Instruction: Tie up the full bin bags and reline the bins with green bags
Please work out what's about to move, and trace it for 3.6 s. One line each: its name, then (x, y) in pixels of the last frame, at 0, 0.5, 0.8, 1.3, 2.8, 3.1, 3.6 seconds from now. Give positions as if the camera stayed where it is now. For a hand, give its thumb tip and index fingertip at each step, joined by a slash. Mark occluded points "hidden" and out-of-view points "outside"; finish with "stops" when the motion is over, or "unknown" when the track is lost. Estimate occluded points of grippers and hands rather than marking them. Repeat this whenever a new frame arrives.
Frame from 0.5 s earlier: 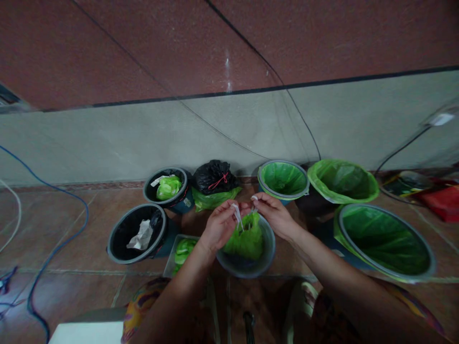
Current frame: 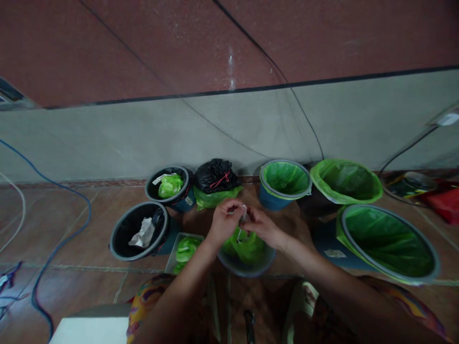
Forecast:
left hand: (245, 208)/(245, 209) (251, 220)/(257, 227) (244, 219)/(248, 228) (245, 221)/(250, 228) (249, 226)/(250, 231) (251, 225)/(251, 233) (248, 230)/(256, 228)
right hand: (240, 226)/(240, 217) (252, 206)/(256, 204) (258, 204)/(259, 202) (253, 236)/(259, 245) (257, 232)/(257, 236) (261, 236)/(261, 243) (256, 223)/(245, 223)

